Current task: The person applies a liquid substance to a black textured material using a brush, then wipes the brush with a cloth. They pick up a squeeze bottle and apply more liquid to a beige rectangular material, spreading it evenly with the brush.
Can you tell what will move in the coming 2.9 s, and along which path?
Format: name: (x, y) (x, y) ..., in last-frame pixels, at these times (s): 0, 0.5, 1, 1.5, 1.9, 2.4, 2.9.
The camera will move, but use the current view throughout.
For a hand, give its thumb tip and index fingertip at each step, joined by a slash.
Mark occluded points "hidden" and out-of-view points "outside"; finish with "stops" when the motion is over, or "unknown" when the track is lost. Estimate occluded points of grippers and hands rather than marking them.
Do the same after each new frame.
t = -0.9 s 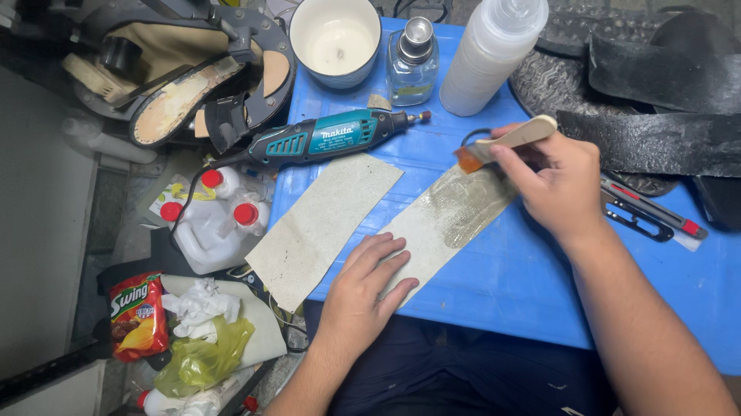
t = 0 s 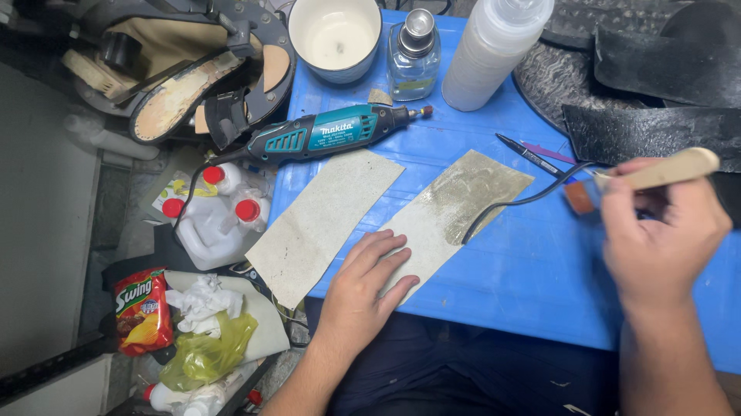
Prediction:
wooden-handled brush: (640, 179) (539, 211) (550, 210) (517, 208) (488, 206) (533, 152) (478, 168)
beige rectangular strip with glossy coating: (449, 217) (447, 217) (449, 217) (447, 218) (428, 226) stops
thin black rubber strip: (544, 193) (512, 208) (519, 204) (601, 242) (692, 282) stops
left hand: (417, 283)/(407, 254) (417, 283)/(407, 256) (416, 283)/(407, 256) (424, 288)/(414, 259) (424, 295)/(414, 263) stops
right hand: (605, 186)/(609, 186) (535, 224)/(538, 203) (549, 228)/(559, 201) unknown

